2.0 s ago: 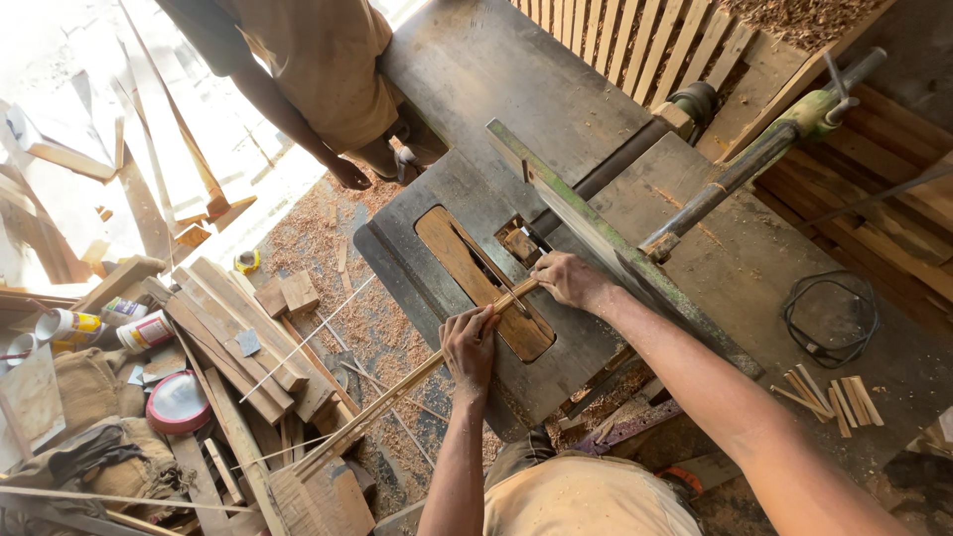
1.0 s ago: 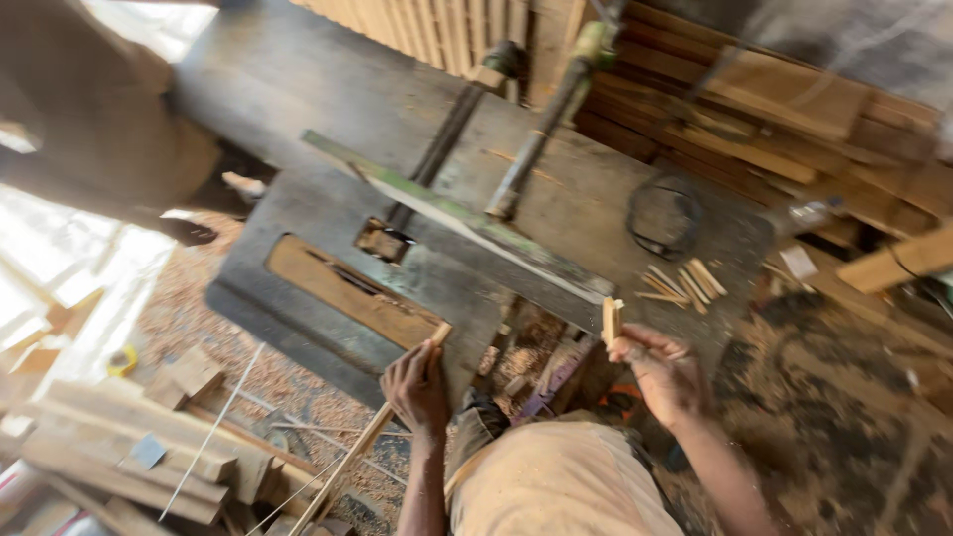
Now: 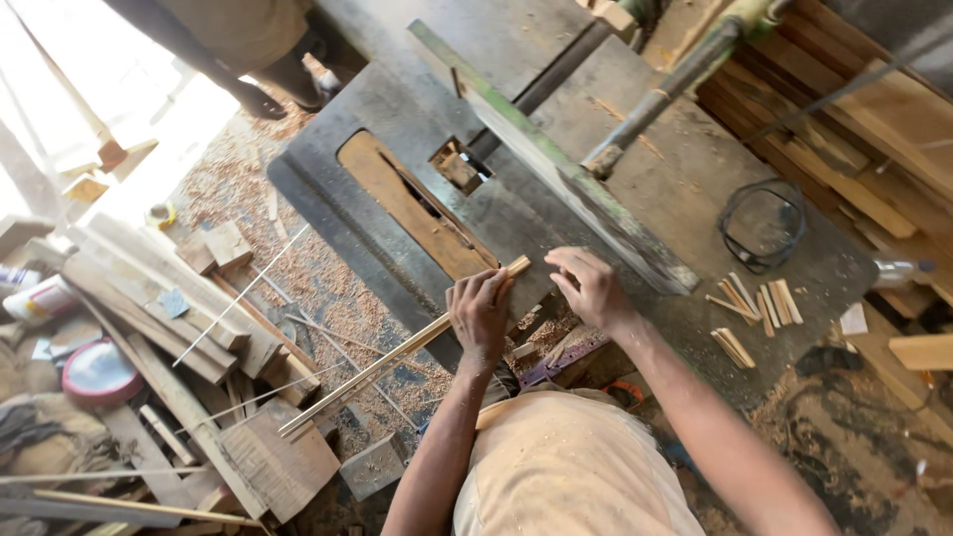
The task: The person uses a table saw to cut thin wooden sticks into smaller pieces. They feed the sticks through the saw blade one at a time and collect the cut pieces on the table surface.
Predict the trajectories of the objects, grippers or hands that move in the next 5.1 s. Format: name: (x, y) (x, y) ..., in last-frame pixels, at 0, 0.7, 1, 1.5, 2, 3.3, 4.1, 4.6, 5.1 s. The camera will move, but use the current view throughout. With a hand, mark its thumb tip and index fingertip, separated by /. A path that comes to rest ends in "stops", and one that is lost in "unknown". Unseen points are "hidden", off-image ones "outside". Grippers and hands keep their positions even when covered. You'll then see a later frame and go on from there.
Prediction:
bundle of long thin wooden sticks: (405, 348) (412, 344) (404, 333) (392, 316) (388, 316) (374, 309) (380, 358) (406, 347) (418, 339)
bunch of short wooden pieces: hidden hidden hidden hidden hidden hidden (569, 286) (755, 305) (751, 289)
left hand: (510, 279)/(501, 270) (498, 285)/(493, 273) (456, 295)/(447, 284) (438, 274)/(430, 264) (434, 273)/(426, 263) (423, 261)/(416, 250) (447, 305)/(440, 294) (477, 297)/(472, 285) (488, 289)/(482, 278)
right hand: (554, 277)/(550, 261) (528, 257)/(520, 250) (519, 241)/(509, 233) (499, 218)/(489, 211) (495, 218)/(485, 210) (483, 206)/(473, 201) (583, 299)/(584, 281) (758, 325)/(772, 311) (592, 305)/(592, 295)

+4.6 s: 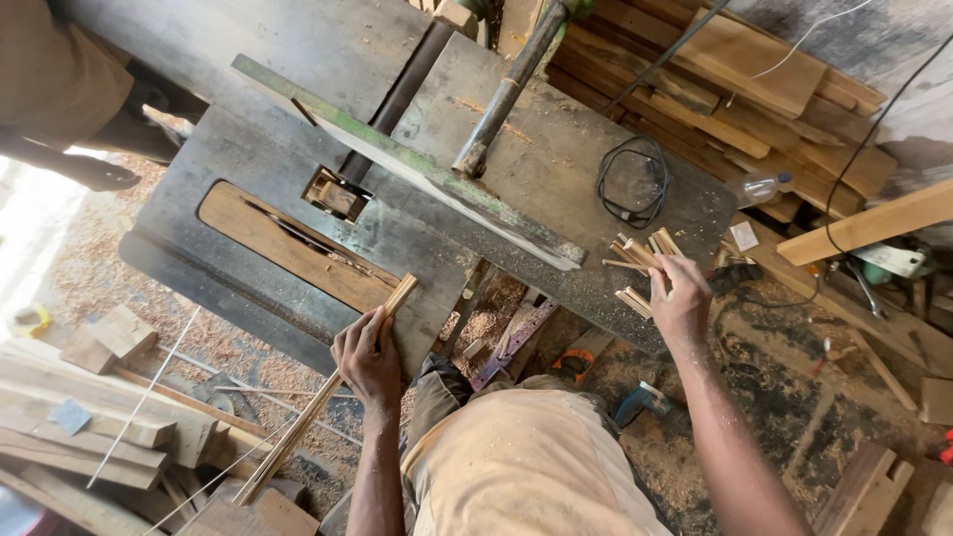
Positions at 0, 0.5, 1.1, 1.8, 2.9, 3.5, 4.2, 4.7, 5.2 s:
bundle of long thin wooden sticks: (325, 392) (337, 379) (349, 369) (322, 353) (303, 348) (295, 348) (292, 348) (310, 391) (340, 378)
bunch of short wooden pieces: hidden hidden hidden hidden hidden hidden hidden (429, 272) (663, 253)
left hand: (387, 319)/(379, 309) (396, 308)/(387, 298) (402, 307)/(391, 295) (352, 304)/(341, 298) (337, 295)/(328, 289) (334, 292)/(324, 285) (331, 290)/(321, 284) (367, 324)/(358, 318) (393, 314)/(384, 306)
right hand: (653, 271)/(662, 255) (501, 295)/(497, 286) (435, 267)/(421, 261) (400, 239)/(386, 236) (383, 234)/(373, 230) (372, 232)/(366, 228) (366, 229)/(363, 227) (455, 274)/(451, 261) (667, 272)/(675, 259)

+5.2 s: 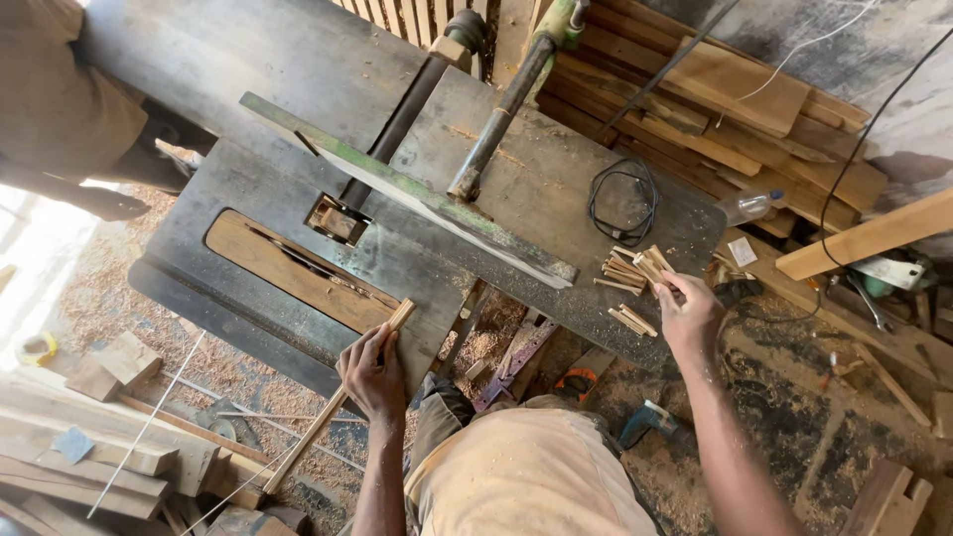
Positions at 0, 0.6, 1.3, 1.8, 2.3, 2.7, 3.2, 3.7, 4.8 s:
bundle of long thin wooden sticks: (340, 398) (362, 373) (366, 365) (340, 346) (332, 346) (330, 351) (325, 347) (315, 344) (350, 385)
left hand: (391, 333)/(383, 325) (416, 316)/(407, 310) (391, 334)/(383, 325) (356, 324)/(347, 315) (348, 321)/(340, 311) (346, 324)/(337, 313) (340, 320)/(331, 309) (333, 315)/(325, 306) (382, 339)/(376, 328)
right hand: (659, 286)/(667, 273) (484, 306)/(477, 297) (434, 281)/(419, 276) (403, 259)/(391, 254) (394, 259)/(381, 254) (393, 261)/(380, 258) (383, 260)/(373, 255) (372, 256)/(365, 253) (662, 289)/(672, 275)

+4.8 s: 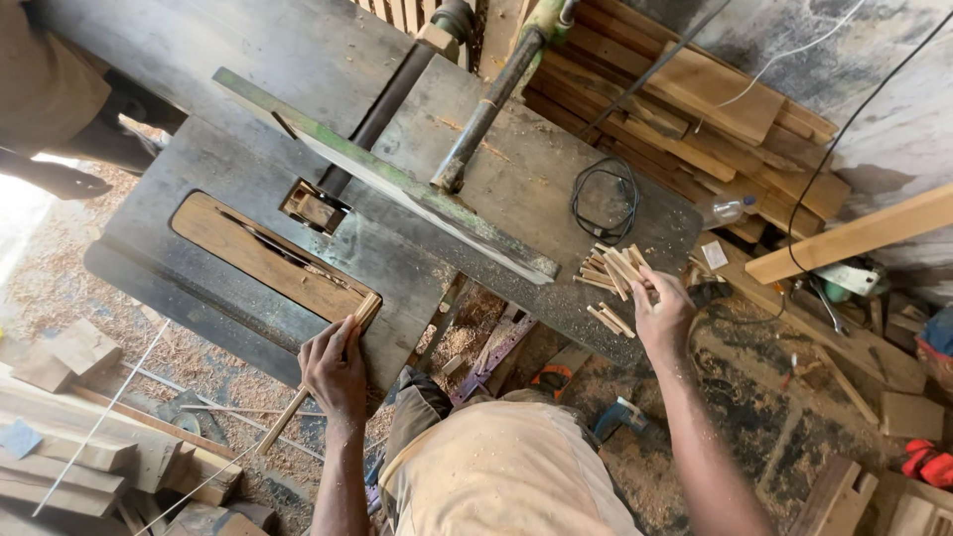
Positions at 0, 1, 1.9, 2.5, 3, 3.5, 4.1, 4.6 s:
bundle of long thin wooden sticks: (319, 374) (339, 351) (320, 331) (312, 326) (309, 326) (304, 324) (297, 319) (280, 342)
left hand: (354, 328)/(348, 316) (373, 314)/(366, 299) (334, 312)/(324, 305) (325, 307)/(315, 298) (324, 306)/(314, 298) (320, 305)/(309, 297) (312, 300)/(302, 291) (309, 307)/(299, 298)
right hand: (637, 285)/(647, 271) (398, 285)/(384, 275) (376, 261)/(364, 256) (365, 256)/(354, 252) (364, 260)/(356, 255) (359, 257)/(349, 252) (348, 252)/(341, 249) (357, 250)/(358, 249)

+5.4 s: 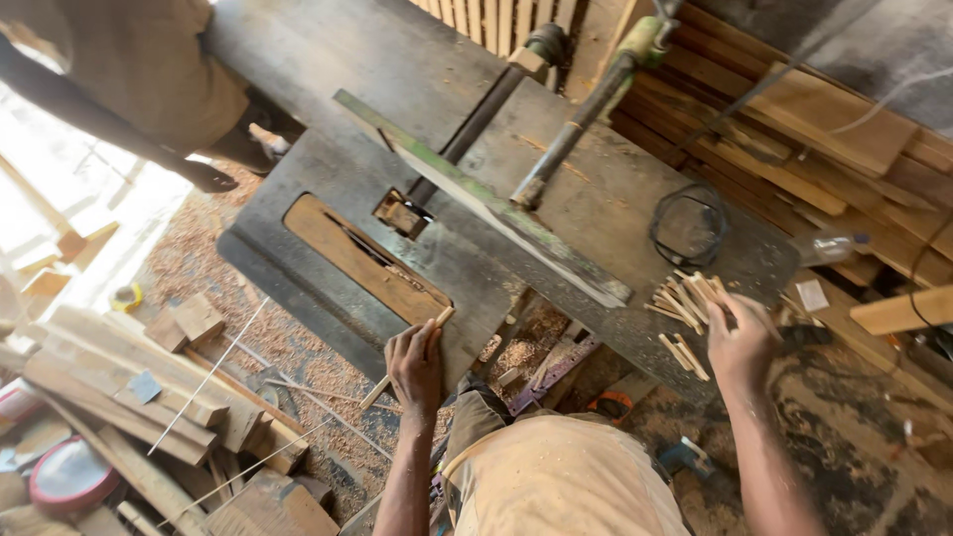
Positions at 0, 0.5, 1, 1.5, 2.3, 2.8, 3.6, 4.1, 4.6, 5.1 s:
bundle of long thin wooden sticks: (407, 359) (429, 348) (436, 346) (437, 340) (406, 308) (403, 303) (398, 301) (393, 297) (429, 323) (462, 318)
bunch of short wooden pieces: hidden hidden hidden hidden hidden hidden hidden hidden (498, 297) (704, 292)
left hand: (436, 328)/(429, 318) (460, 322)/(453, 311) (468, 321)/(462, 308) (444, 337)/(435, 330) (414, 305)/(404, 301) (408, 301)/(397, 297) (403, 297)/(393, 292) (398, 295)/(388, 291) (431, 328)/(421, 320) (465, 323)/(456, 316)
right hand: (711, 305)/(722, 292) (636, 347)/(634, 345) (482, 308)/(475, 297) (484, 298)/(479, 293) (450, 264)/(444, 259) (443, 261)/(437, 254) (434, 258)/(430, 251) (427, 253)/(423, 247) (515, 303)/(515, 292) (706, 305)/(716, 295)

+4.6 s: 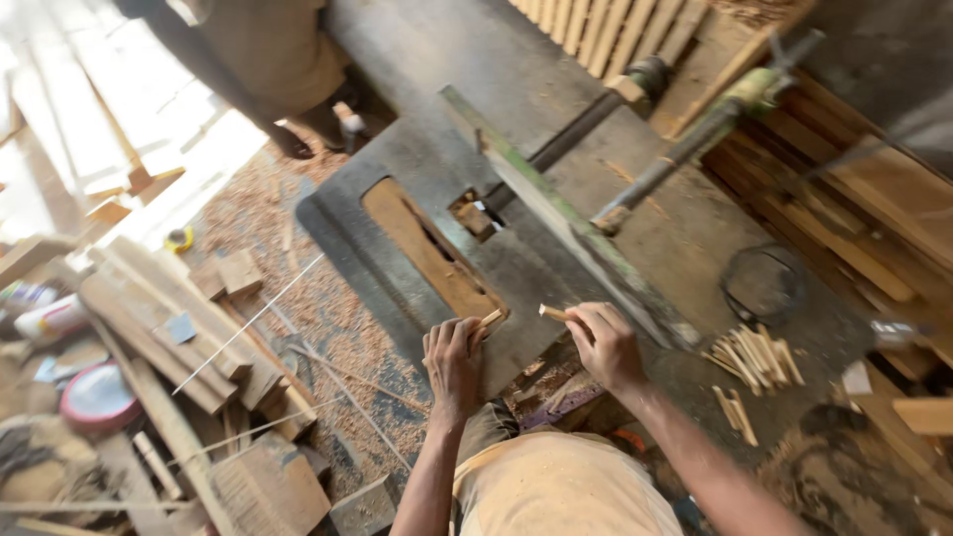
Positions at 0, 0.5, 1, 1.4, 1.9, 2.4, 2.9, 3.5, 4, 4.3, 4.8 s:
bundle of long thin wooden sticks: (481, 325) (513, 326) (483, 339) (474, 341) (500, 334) (520, 327) (525, 327) (526, 327) (526, 324) (525, 326) (508, 326)
bunch of short wooden pieces: (557, 314) (766, 353) (758, 351) stops
short thin wooden stick: hidden hidden (511, 331) (510, 331) (523, 322) (574, 352) (601, 359) (589, 335) hidden hidden hidden
left hand: (482, 330)/(473, 320) (515, 332)/(507, 323) (482, 348)/(475, 338) (477, 345)/(468, 337) (509, 342)/(500, 333) (523, 333)/(514, 323) (527, 330)/(519, 323) (528, 330)/(520, 322) (528, 329)/(519, 321) (527, 330)/(518, 321) (491, 348)/(484, 337)
right hand: (570, 323)/(573, 312) (764, 365)/(777, 358) (711, 384)/(712, 378) (550, 344)/(544, 323) (538, 304)/(536, 302) (592, 345)/(590, 350) (623, 367)/(624, 363) (585, 340)/(580, 333) (549, 316)/(539, 304) (545, 316)/(541, 310) (541, 306)/(537, 301)

